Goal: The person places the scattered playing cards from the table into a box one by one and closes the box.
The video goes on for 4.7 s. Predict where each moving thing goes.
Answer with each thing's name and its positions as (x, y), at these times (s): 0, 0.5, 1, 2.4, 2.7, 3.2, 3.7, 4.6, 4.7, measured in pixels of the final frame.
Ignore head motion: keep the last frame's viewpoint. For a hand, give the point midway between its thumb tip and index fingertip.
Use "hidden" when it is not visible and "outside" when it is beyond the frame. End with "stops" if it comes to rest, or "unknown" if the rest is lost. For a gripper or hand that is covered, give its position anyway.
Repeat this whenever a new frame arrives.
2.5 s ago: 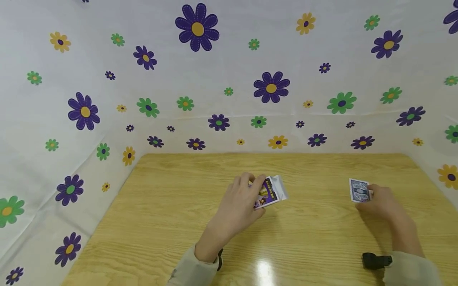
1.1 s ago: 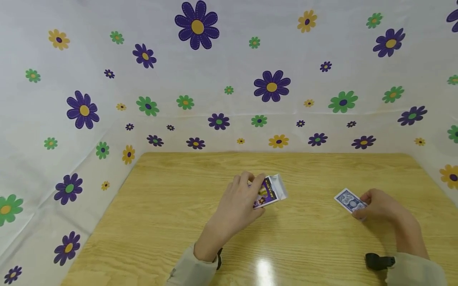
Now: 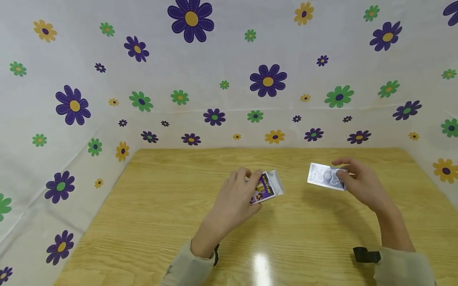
blue-backed playing card: (327, 177) (320, 164) (302, 177) (293, 188) (285, 186) (279, 182) (279, 176) hidden hidden
right hand: (322, 166) (314, 171) (300, 178) (291, 182) (287, 177) (285, 175) (273, 183) (270, 177) (272, 176)

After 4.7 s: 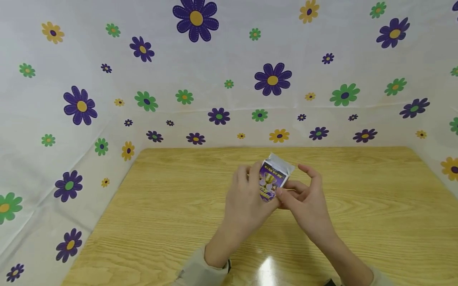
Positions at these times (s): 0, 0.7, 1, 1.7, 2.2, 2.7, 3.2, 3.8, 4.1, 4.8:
purple playing card box: (269, 183) (286, 189) (283, 195) stops
right hand: (277, 175) (288, 172) (284, 175) (284, 172) (284, 170) (283, 171) (282, 172) (279, 175) (281, 175) (283, 175)

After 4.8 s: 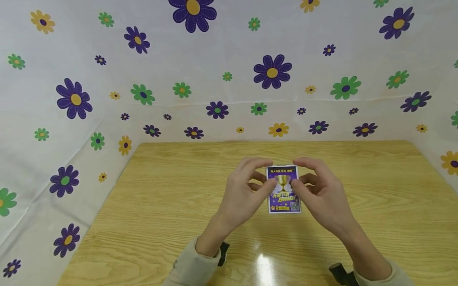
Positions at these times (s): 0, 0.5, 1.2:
purple playing card box: (283, 189) (281, 182) (274, 166)
left hand: (264, 171) (258, 167) (259, 161)
right hand: (282, 171) (280, 166) (269, 166)

